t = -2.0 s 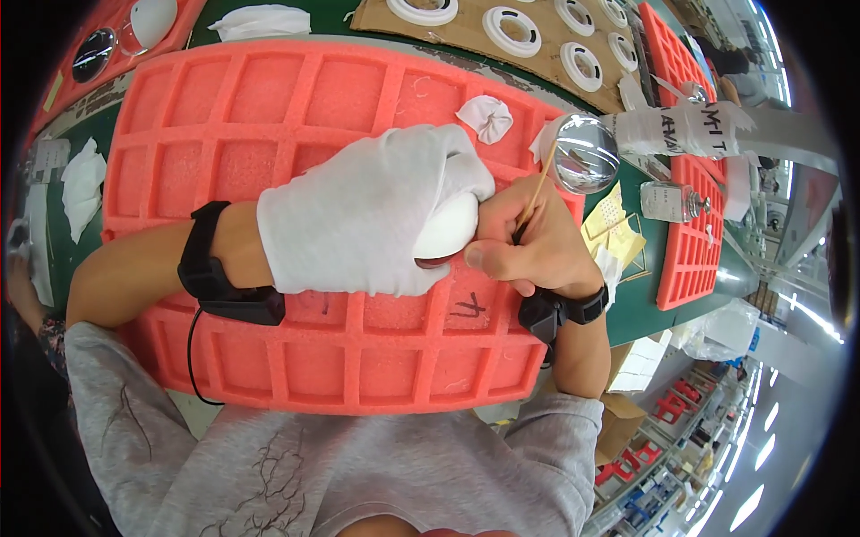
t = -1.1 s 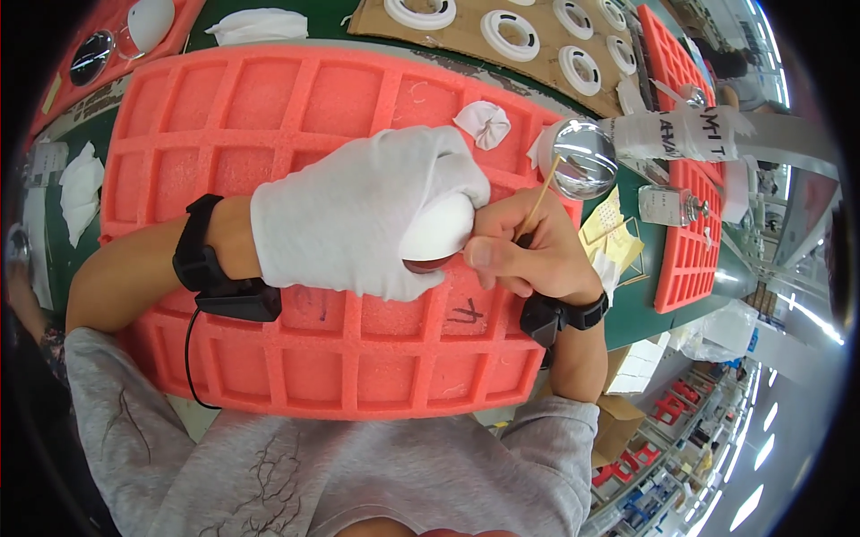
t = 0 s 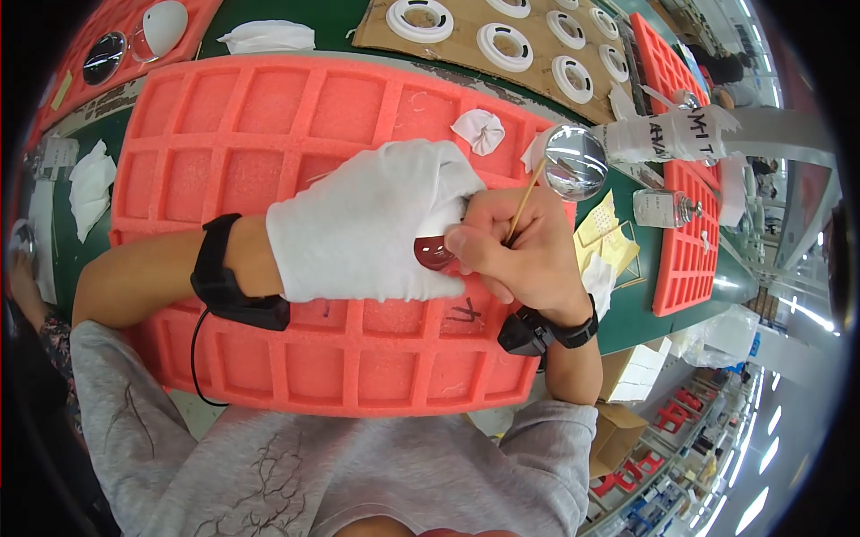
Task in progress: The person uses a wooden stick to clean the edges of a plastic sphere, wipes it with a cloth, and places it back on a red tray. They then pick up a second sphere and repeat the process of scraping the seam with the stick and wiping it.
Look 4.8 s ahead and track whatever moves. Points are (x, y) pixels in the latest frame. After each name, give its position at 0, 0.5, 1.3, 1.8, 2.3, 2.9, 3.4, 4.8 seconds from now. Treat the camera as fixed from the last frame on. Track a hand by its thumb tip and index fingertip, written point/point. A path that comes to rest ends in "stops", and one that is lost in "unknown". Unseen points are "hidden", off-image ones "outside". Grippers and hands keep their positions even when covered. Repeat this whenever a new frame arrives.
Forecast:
white and clear plastic sphere: (434, 236) (441, 227) (432, 230) (413, 223) (415, 228) (410, 224) (434, 232) (444, 262)
thin wooden stick: (519, 213) (542, 210) (590, 199) (576, 208) (559, 219) (581, 209) (573, 192) (521, 29)
left hand: (449, 265)/(466, 205) (448, 267)/(467, 209) (431, 272)/(469, 209) (408, 278)/(460, 208) (403, 291)/(462, 209) (391, 282)/(456, 194) (428, 269)/(454, 185) (424, 300)/(442, 242)
right hand: (451, 240)/(475, 264) (480, 226)/(499, 260) (561, 183)/(548, 255) (549, 218)/(542, 262) (539, 214)/(534, 258) (626, 183)/(558, 189) (675, 140)/(600, 165) (562, 25)/(505, 139)

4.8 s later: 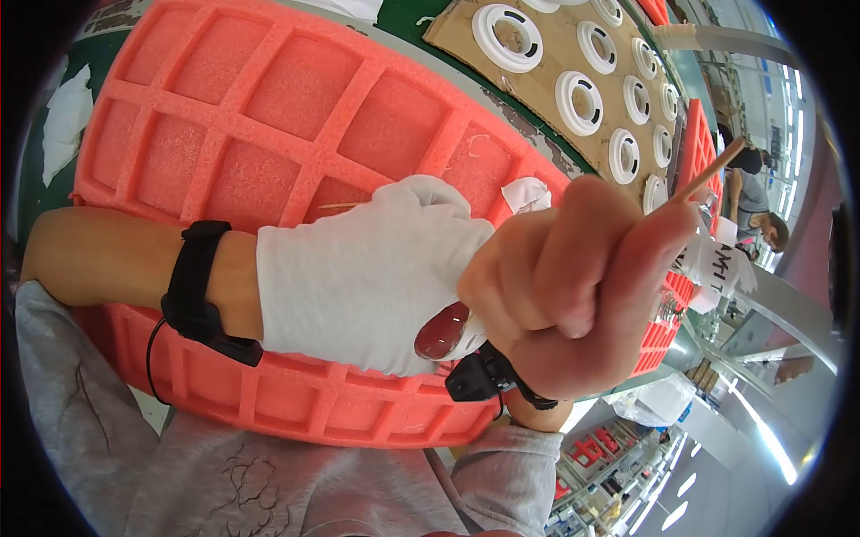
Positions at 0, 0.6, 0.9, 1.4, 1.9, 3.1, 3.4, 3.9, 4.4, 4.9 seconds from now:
thin wooden stick: (679, 199) (686, 183) (672, 347) (669, 360) (646, 378) (709, 250) (682, 232) (678, 275) (660, 227) (699, 202)
left hand: (416, 361)/(449, 303) (436, 334)/(434, 303) (422, 331)/(446, 290) (432, 341)/(452, 290) (429, 341)/(447, 291) (429, 327)/(441, 297) (434, 346)/(424, 321) (434, 331)/(439, 308) (435, 332)/(434, 306) (444, 327)/(447, 300)
right hand: (714, 224)/(595, 311) (706, 211)/(598, 303) (710, 326)/(559, 363) (709, 367)/(549, 374) (708, 342)/(562, 367) (697, 282)/(577, 324) (679, 297)/(562, 332) (654, 313)/(546, 339) (643, 292)/(539, 322) (684, 264)/(577, 296)

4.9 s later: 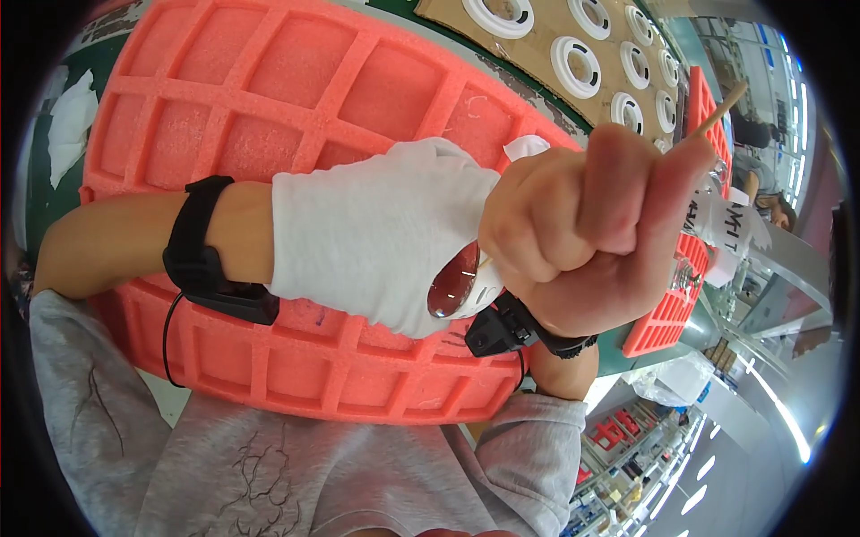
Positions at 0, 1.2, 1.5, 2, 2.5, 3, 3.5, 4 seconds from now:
white and clear plastic sphere: (461, 279) (445, 301) (459, 284) (454, 291) (444, 298) (448, 292) (456, 285) (459, 286)
thin wooden stick: (699, 132) (664, 214) (718, 127) (704, 150) (700, 199) (706, 201) (708, 161) (690, 127)
left hand: (455, 289)/(456, 260) (435, 294)/(436, 263) (452, 315)/(453, 293) (457, 297)/(448, 280) (449, 298)/(450, 268) (455, 297)/(453, 273) (457, 298)/(469, 268) (467, 295)/(476, 260)
right hand: (693, 196)/(587, 240) (613, 278)/(526, 293) (685, 207)/(579, 238) (658, 228)/(559, 253) (645, 240)/(546, 259) (647, 241)/(551, 261) (659, 229)/(560, 246) (690, 209)/(581, 250)

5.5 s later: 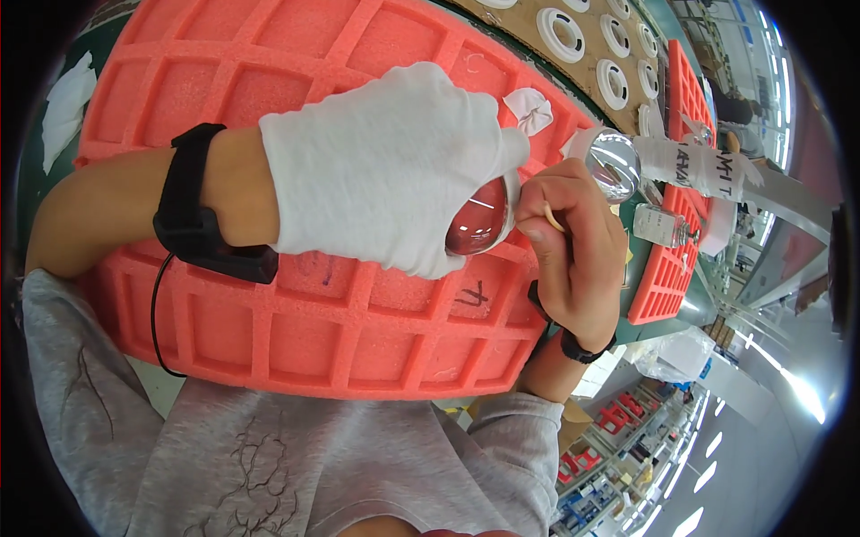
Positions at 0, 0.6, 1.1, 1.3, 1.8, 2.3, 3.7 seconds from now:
white and clear plastic sphere: (481, 213) (471, 211) (459, 222) (458, 230) (451, 227) (447, 216) (443, 220)
thin wooden stick: (550, 215) (564, 188) (579, 182) (537, 200) (542, 180) (645, 242) (538, 312)
left hand: (444, 235)/(480, 174) (436, 237)/(497, 167) (439, 268)/(503, 202) (435, 273)/(476, 196) (425, 279)/(491, 185) (424, 285)/(509, 186) (423, 261)/(481, 188)
right hand: (519, 212)/(529, 201) (545, 210)/(540, 202) (573, 218)/(570, 170) (548, 209)/(535, 167) (552, 196)/(544, 157) (632, 217)/(610, 181) (487, 263)/(494, 241)

